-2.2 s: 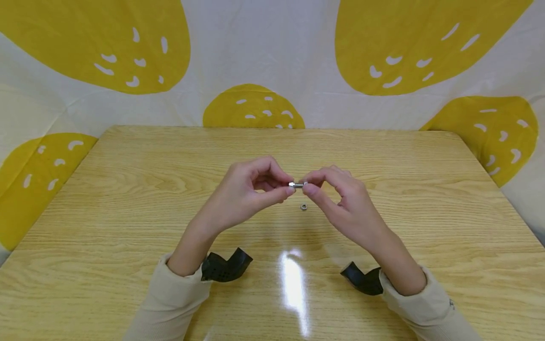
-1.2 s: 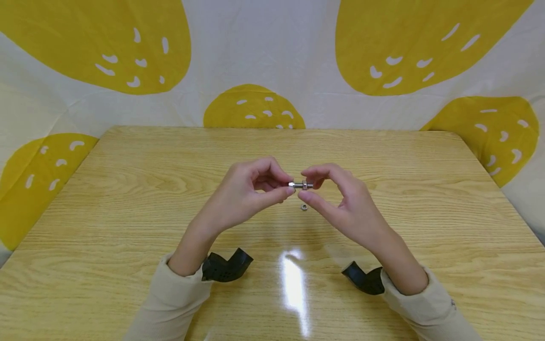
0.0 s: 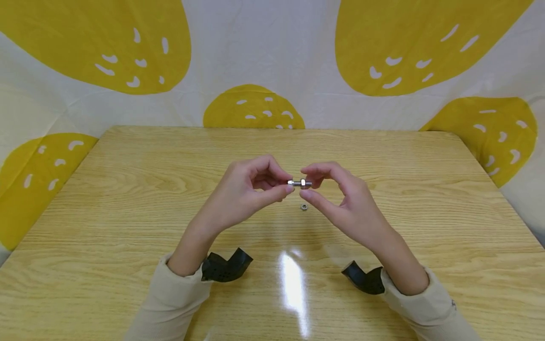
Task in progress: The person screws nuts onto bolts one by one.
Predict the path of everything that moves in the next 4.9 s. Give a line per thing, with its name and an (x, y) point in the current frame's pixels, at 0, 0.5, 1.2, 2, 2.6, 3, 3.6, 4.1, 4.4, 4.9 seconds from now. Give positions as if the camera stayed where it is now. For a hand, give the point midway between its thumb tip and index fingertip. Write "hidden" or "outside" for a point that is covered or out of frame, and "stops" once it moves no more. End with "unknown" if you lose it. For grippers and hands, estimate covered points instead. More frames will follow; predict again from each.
silver hex bolt: (298, 184) (294, 178) (285, 161) (289, 168) (291, 166) (291, 168) (292, 169) (296, 170) (296, 173) (289, 179)
silver hex nut: (303, 184) (299, 177) (289, 162) (295, 169) (294, 166) (296, 168) (295, 168) (299, 169) (298, 173) (293, 180)
left hand: (289, 189) (286, 184) (276, 166) (282, 173) (280, 169) (282, 171) (281, 172) (285, 174) (285, 174) (281, 183)
right hand: (302, 187) (297, 185) (292, 166) (295, 176) (293, 171) (295, 172) (295, 175) (289, 172) (291, 177) (292, 183)

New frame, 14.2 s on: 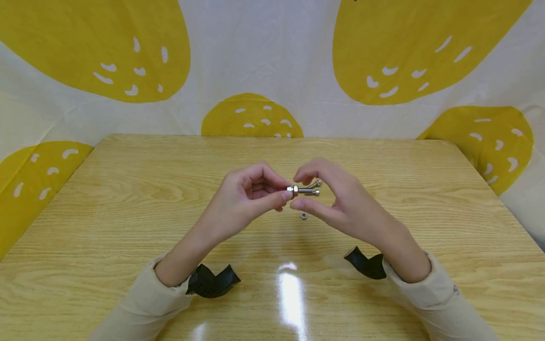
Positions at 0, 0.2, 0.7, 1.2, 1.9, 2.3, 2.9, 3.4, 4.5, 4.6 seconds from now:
silver hex bolt: (301, 190) (301, 190) (293, 190) (301, 189) (299, 187) (291, 188) (284, 203) stops
silver hex nut: (295, 190) (295, 190) (295, 190) (295, 189) (294, 187) (287, 188) (281, 201) stops
left hand: (288, 195) (287, 194) (288, 194) (287, 194) (288, 192) (283, 190) (277, 202) (273, 205) (306, 186) (311, 187)
right hand: (293, 197) (292, 194) (294, 197) (292, 194) (293, 192) (303, 184) (311, 195) (315, 191) stops

